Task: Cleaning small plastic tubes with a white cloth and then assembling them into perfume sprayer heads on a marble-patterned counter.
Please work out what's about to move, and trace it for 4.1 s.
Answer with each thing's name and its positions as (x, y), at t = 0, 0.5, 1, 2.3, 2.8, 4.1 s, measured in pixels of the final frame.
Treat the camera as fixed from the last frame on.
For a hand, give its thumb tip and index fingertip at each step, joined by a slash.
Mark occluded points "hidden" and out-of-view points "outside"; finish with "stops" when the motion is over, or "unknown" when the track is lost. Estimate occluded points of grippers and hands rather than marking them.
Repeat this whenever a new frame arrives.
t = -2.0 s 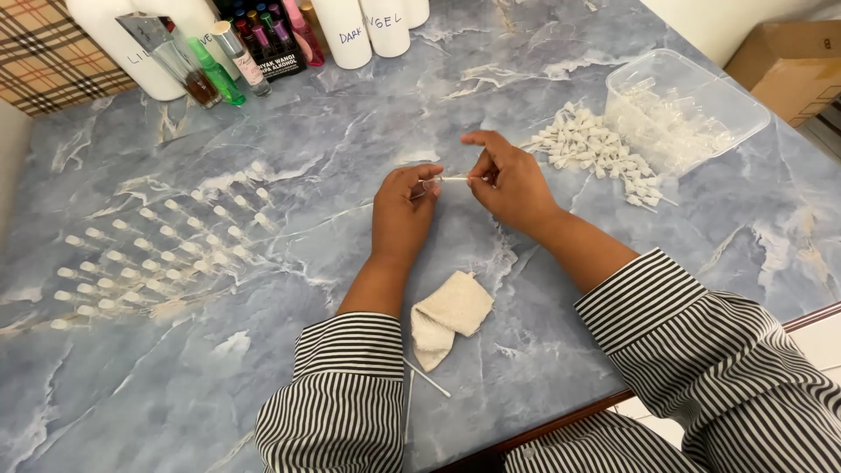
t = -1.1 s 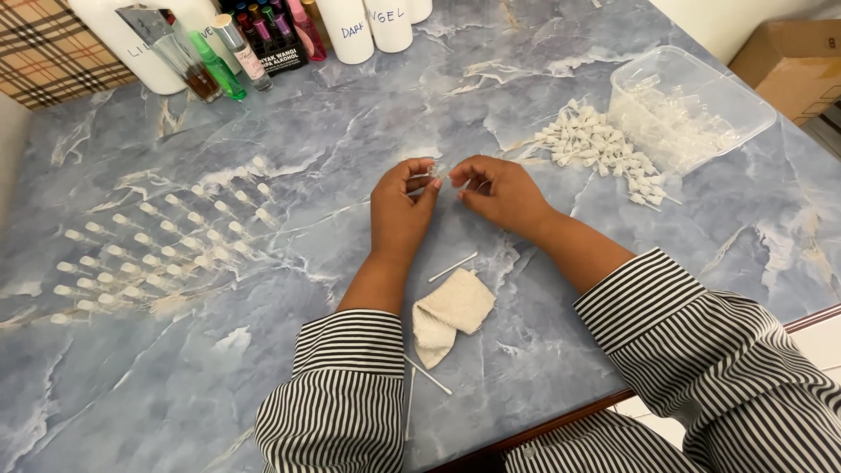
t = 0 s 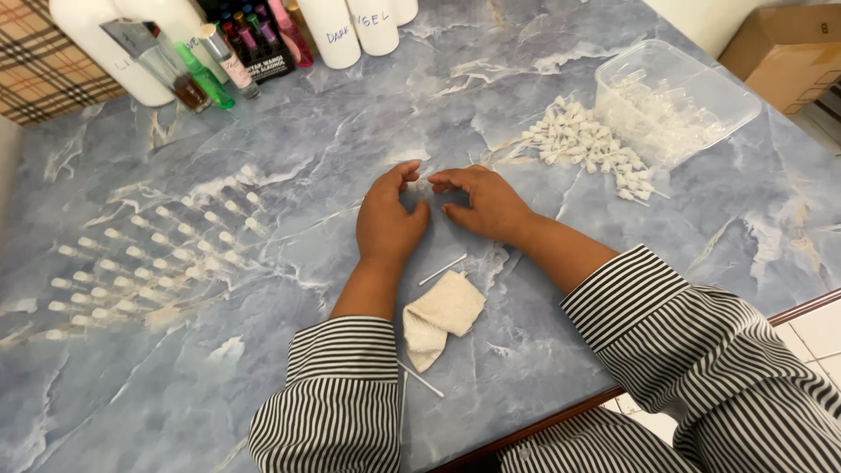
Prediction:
white cotton swab: (443, 269) (443, 269) hidden hidden hidden (426, 275)
white sprayer head with thin tube: hidden hidden hidden hidden (568, 140) (400, 207)
left hand: (422, 204)/(416, 169) (435, 172)/(428, 141) (575, 169)/(572, 157) (574, 165)/(579, 158) (568, 141)/(573, 132) (403, 210)/(401, 197)
right hand: (443, 208)/(431, 179) (558, 144)/(556, 128) (599, 146)/(591, 141) (588, 156)/(589, 152) (575, 141)/(574, 134) (431, 274)/(435, 270)

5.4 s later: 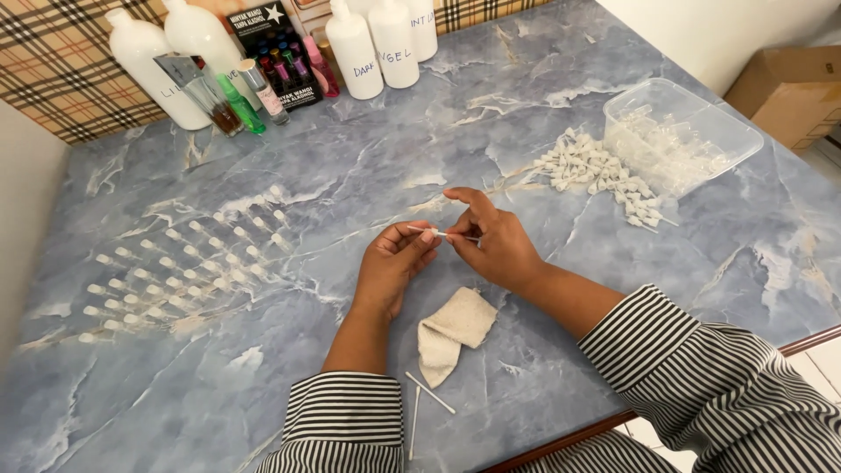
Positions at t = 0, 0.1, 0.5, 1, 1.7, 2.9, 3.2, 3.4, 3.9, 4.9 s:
white cloth: (455, 331) (455, 331) (455, 331) (443, 341) (444, 328) (462, 244) (463, 244) (465, 238) (472, 236) (458, 293)
white sprayer head with thin tube: (427, 233) (427, 232) (423, 231) (404, 222) (405, 223) (444, 239) (446, 240) (448, 243) (444, 241) (435, 214)
left hand: (432, 234)/(428, 228) (430, 233)/(428, 226) (424, 229)/(421, 221) (405, 224)/(405, 213) (405, 225)/(406, 212) (446, 242)/(443, 239) (450, 244)/(446, 241) (449, 244)/(446, 240) (446, 246)/(445, 232) (441, 222)/(433, 210)
right hand: (450, 237)/(449, 198) (449, 237)/(449, 198) (452, 241)/(444, 220) (446, 347)/(428, 321) (435, 301)/(429, 304) (448, 233)/(448, 212) (448, 233)/(448, 214) (453, 225)/(454, 206) (462, 217)/(460, 205) (440, 212)/(438, 203)

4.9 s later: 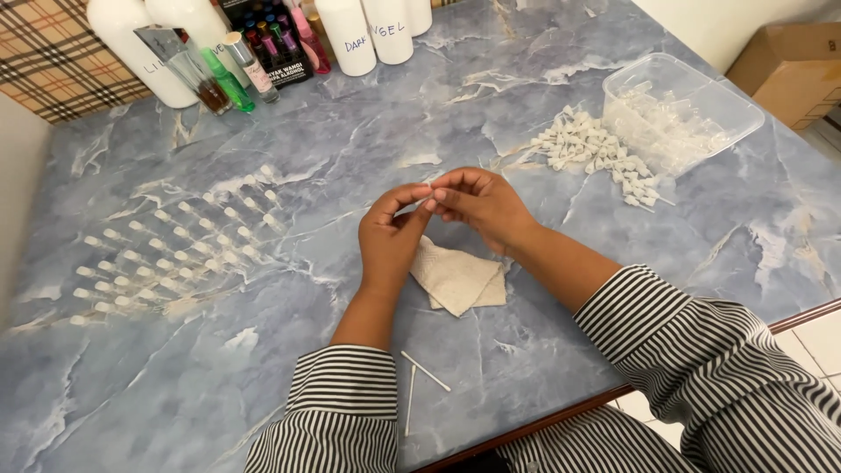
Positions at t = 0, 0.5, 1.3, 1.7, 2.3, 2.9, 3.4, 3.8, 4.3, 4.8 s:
small clear vial: hidden hidden hidden (434, 184) (430, 170) (423, 166) stops
white sprayer head with thin tube: (430, 193) (442, 166) (427, 185) (434, 176) (431, 156) (437, 159) (427, 160) (420, 155) (422, 159) (431, 157)
left hand: (436, 201)/(428, 189) (434, 203)/(425, 177) (435, 201)/(429, 186) (433, 196)/(427, 182) (428, 184)/(430, 176) (419, 180)/(408, 163) (426, 183)/(418, 173) (423, 182)/(412, 165) (423, 180)/(415, 163) (428, 181)/(420, 165)
right hand: (435, 191)/(433, 182) (440, 168)/(437, 160) (430, 183)/(427, 183) (437, 193)/(425, 171) (427, 184)/(427, 141) (436, 165)/(436, 151) (428, 168)/(430, 151) (426, 170)/(424, 169) stops

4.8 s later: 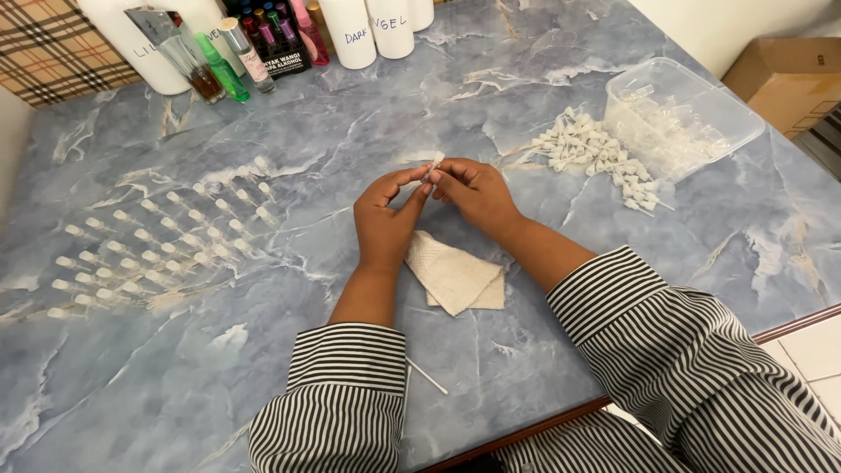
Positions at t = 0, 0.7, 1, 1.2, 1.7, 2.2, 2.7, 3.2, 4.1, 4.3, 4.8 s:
small clear vial: (428, 173) (394, 196) (242, 246) (125, 319) (66, 342) (52, 345) (53, 353) (52, 354) (63, 348) stops
white sprayer head with thin tube: (438, 159) (401, 182) (234, 232) (113, 305) (52, 332) (39, 336) (41, 344) (41, 346) (49, 345) stops
left hand: (435, 184)/(427, 167) (400, 203)/(391, 181) (263, 250)/(237, 235) (146, 310)/(116, 307) (82, 341)/(68, 335) (78, 347)/(54, 337) (78, 355)/(62, 350) (78, 355)/(58, 353) (251, 344)/(227, 345) (334, 254)/(330, 249) (423, 246)/(417, 218)
right hand: (433, 172)/(427, 173) (402, 194)/(403, 178) (248, 244)/(247, 223) (145, 311)/(130, 290) (109, 357)/(78, 321) (93, 364)/(73, 332) (84, 370)/(65, 345) (92, 366)/(72, 341) (231, 311)/(212, 294) (371, 220)/(364, 207) (426, 240)/(418, 230)

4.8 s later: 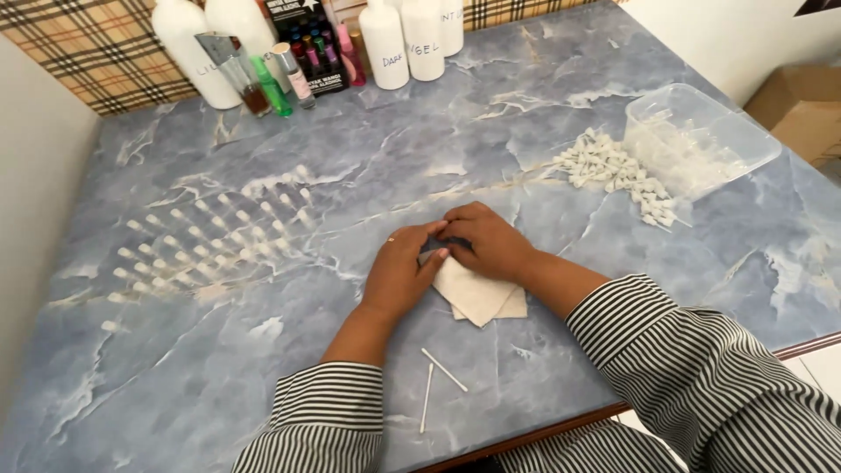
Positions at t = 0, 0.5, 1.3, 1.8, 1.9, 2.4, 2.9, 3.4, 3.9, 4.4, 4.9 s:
small clear vial: hidden hidden hidden hidden hidden hidden (700, 95) (651, 108) (595, 125) (507, 157) (489, 185)
left hand: (446, 252)/(441, 226) (448, 251)/(446, 228) (456, 229)/(459, 217) (653, 124)/(661, 110) (656, 121)/(674, 116) (689, 137)/(687, 125) (692, 109)/(693, 97) (650, 119)/(654, 96) (589, 137)/(583, 120) (506, 173)/(495, 156) (489, 197)/(477, 181)
right hand: (448, 248)/(442, 238) (450, 249)/(445, 239) (465, 244)/(457, 230) (682, 119)/(679, 107) (708, 114)/(697, 107) (697, 140)/(686, 135) (709, 104)/(711, 86) (658, 120)/(663, 103) (598, 133)/(599, 122) (511, 164)/(510, 154) (496, 192)/(494, 164)

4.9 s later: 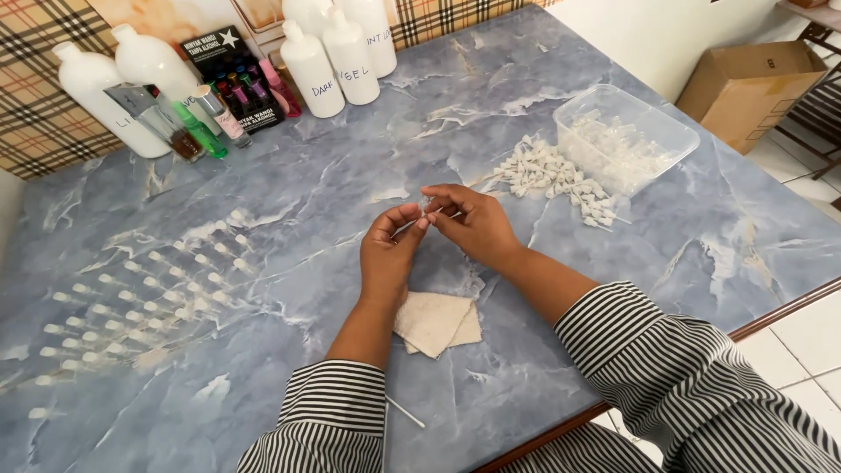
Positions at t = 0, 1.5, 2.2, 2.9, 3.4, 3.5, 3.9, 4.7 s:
left hand: (426, 222)/(413, 207) (418, 218)/(413, 200) (421, 218)/(413, 203) (424, 220)/(414, 207) (421, 221)/(404, 205) (418, 221)/(402, 204) (412, 219)/(396, 202) (420, 219)/(410, 197)

